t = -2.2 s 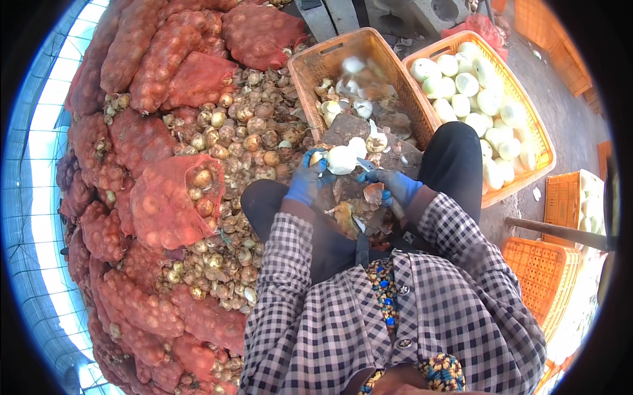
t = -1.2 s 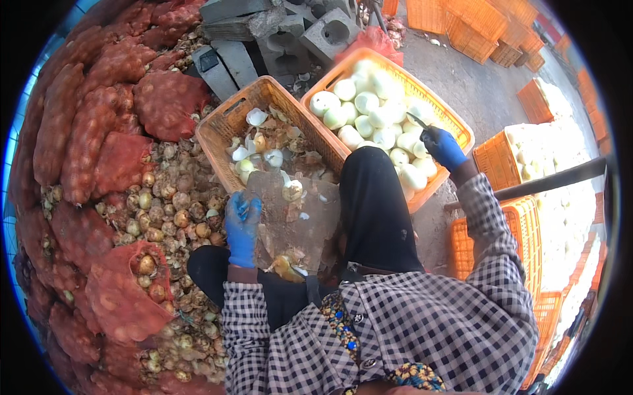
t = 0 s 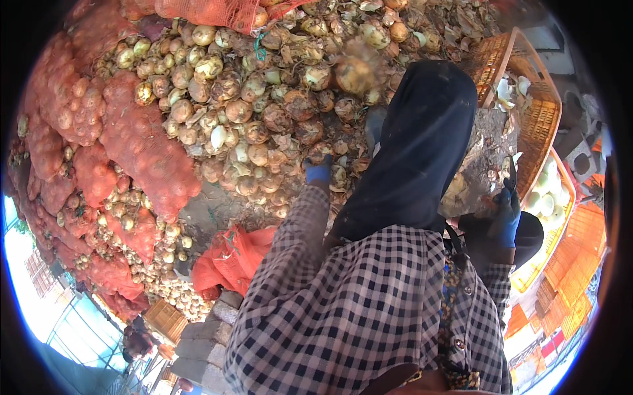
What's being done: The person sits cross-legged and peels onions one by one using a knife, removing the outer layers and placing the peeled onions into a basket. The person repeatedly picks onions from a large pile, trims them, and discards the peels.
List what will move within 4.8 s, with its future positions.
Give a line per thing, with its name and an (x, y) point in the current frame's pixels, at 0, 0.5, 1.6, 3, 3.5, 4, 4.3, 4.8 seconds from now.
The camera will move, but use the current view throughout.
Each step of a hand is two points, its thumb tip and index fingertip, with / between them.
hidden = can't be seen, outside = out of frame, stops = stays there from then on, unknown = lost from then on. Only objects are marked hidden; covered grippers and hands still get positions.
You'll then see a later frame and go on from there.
knife: (512, 176) (508, 171) (507, 174) (510, 173) (504, 165) (514, 166) (509, 163) (513, 178)
brown and white onion: (319, 153) (336, 151) (430, 55) hidden hidden hidden hidden hidden
small yellow onion: hidden hidden hidden hidden hidden (300, 179) (182, 104) hidden
left hand: (328, 155)/(313, 161) (320, 143)/(311, 146) (397, 59)/(382, 31) (321, 189)/(316, 188) (316, 184)/(316, 185) (284, 166)/(296, 163) (209, 121)/(225, 121) (356, 134)/(336, 138)
right hand: (508, 191)/(505, 183) (501, 187)/(498, 177) (499, 191)/(496, 181) (502, 189)/(499, 181) (498, 182)/(495, 173) (505, 182)/(503, 172) (502, 180)/(498, 171) (505, 194)/(503, 185)

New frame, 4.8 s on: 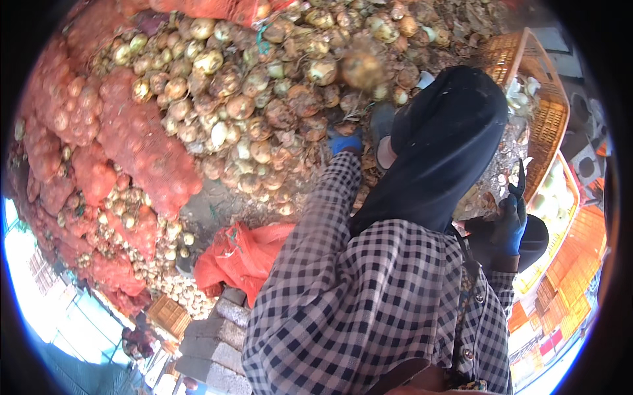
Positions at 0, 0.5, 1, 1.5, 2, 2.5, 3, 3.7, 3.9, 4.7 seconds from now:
knife: (521, 180) (515, 177) (520, 180) (483, 167) (485, 170) (484, 176) (481, 176) (478, 148) (498, 159) (483, 169)
reddish-brown onion: (345, 129) (349, 122) (322, 87) (481, 142) (494, 164) (495, 166) (497, 167) (492, 158) (509, 172) (509, 155)
left hand: (361, 129)/(340, 133) (352, 122)/(341, 121) (309, 85)/(312, 74) (458, 149)/(460, 105) (467, 178)/(468, 120) (467, 182)/(468, 127) (468, 184)/(472, 129) (466, 169)/(457, 121) (475, 177)/(490, 132) (487, 135)/(476, 109)
right hand: (513, 196)/(510, 186) (508, 196)/(504, 185) (512, 197)/(508, 185) (476, 185)/(486, 168) (473, 188)/(485, 172) (472, 199)/(490, 179) (471, 197)/(490, 175) (464, 175)/(476, 159) (490, 176)/(486, 172) (476, 188)/(489, 171)

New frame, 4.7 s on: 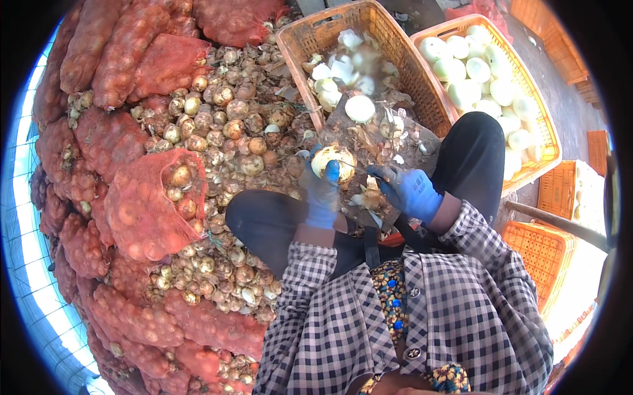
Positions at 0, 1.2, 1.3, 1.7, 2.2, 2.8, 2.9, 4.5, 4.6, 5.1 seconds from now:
knife: (368, 173) (358, 136) (354, 140) (372, 125) (364, 158) (387, 155) (387, 161) (513, 108) (409, 142) (365, 65)
reddish-brown onion: (333, 164) (347, 162) (346, 165) (333, 152) (332, 153) (343, 162) (347, 166) hidden hidden hidden
left hand: (329, 162)/(319, 147) (341, 167)/(340, 147) (345, 169)/(345, 149) (352, 157)/(317, 135) (338, 158)/(322, 138) (352, 169)/(340, 140) (354, 171)/(342, 141) (336, 146)/(329, 132) (345, 139)/(336, 124) (246, 204)/(239, 196)
right hand: (382, 187)/(373, 167) (373, 161)/(366, 162) (372, 161)/(365, 163) (389, 147)/(382, 129) (385, 168)/(367, 152) (405, 165)/(393, 155) (405, 168)/(392, 159) (507, 132)/(501, 127) (436, 162)/(424, 150) (376, 83)/(370, 69)

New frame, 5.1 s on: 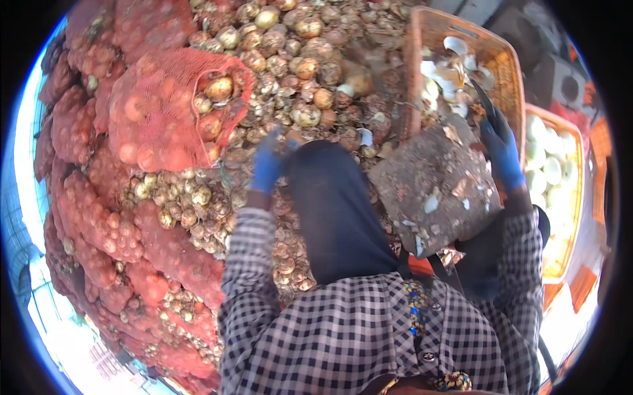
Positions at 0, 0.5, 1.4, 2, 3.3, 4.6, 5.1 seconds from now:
knife: (485, 102) (474, 150) (439, 174) (425, 189) (422, 165) (425, 183) (435, 200)
large yellow onion: hidden (303, 155) (409, 165) (401, 174) (399, 167) (412, 172) (417, 181)
left hand: (283, 148)/(278, 136) (311, 149)/(304, 143) (402, 151)/(399, 139) (395, 165)/(399, 157) (395, 157)/(381, 139) (399, 146)/(423, 145) (406, 154)/(428, 151)
right hand: (486, 123)/(483, 106) (471, 178)/(467, 164) (437, 193)/(444, 164) (421, 213)/(435, 181) (419, 183)/(416, 175) (429, 206)/(431, 188) (439, 219)/(440, 203)

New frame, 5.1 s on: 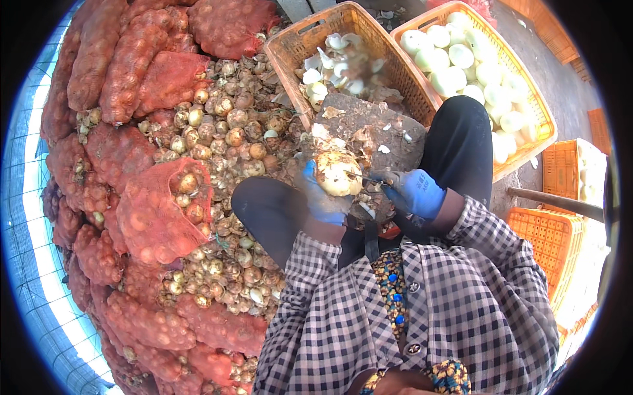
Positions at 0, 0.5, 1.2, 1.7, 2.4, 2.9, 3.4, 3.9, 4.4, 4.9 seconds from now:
knife: (370, 178) (375, 170) (361, 148) (343, 155) (350, 150) (346, 100) (352, 126) (354, 88) (354, 129) (348, 96)
large yellow onion: (338, 174) (343, 174) (339, 160) (334, 167) (339, 164) (345, 162) (350, 162) (341, 175) (337, 175) (325, 174)
left hand: (308, 160)/(334, 142) (347, 176)/(317, 160) (344, 162)/(319, 147) (342, 165)/(315, 149) (354, 183)/(321, 160) (331, 159)/(340, 144) (372, 171)/(343, 143) (317, 162)/(349, 152) (302, 166)/(330, 147) (296, 172)/(327, 150)
right hand: (388, 191)/(377, 177) (384, 185)/(371, 172) (372, 181)/(365, 153) (359, 172)/(358, 170) (363, 163)/(359, 168) (352, 116)/(350, 125) (358, 153)/(352, 146) (361, 117)/(359, 110) (364, 162)/(356, 152) (346, 114)/(347, 100)

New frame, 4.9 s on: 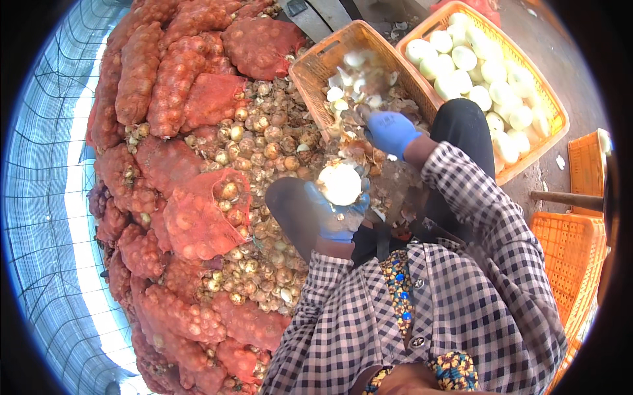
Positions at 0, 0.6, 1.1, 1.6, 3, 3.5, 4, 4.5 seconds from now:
knife: (361, 114) (345, 186) (379, 146) (370, 144) (368, 158) (388, 129) (381, 149) (349, 157)
brown onion: hidden hidden hidden hidden hidden hidden (317, 220) (275, 217)
left hand: (313, 182)/(343, 163) (342, 198)/(347, 174) (324, 195)/(335, 170) (305, 182)/(326, 165) (266, 221)/(265, 219) (313, 223)/(300, 238) (316, 219)/(305, 229) (259, 229)/(267, 211)
right hand: (360, 130)/(362, 116) (372, 190)/(349, 167) (384, 161)/(382, 146) (372, 166)/(373, 163) (378, 160)/(364, 144) (393, 145)/(393, 133) (387, 170)/(387, 164) (355, 174)/(352, 172)

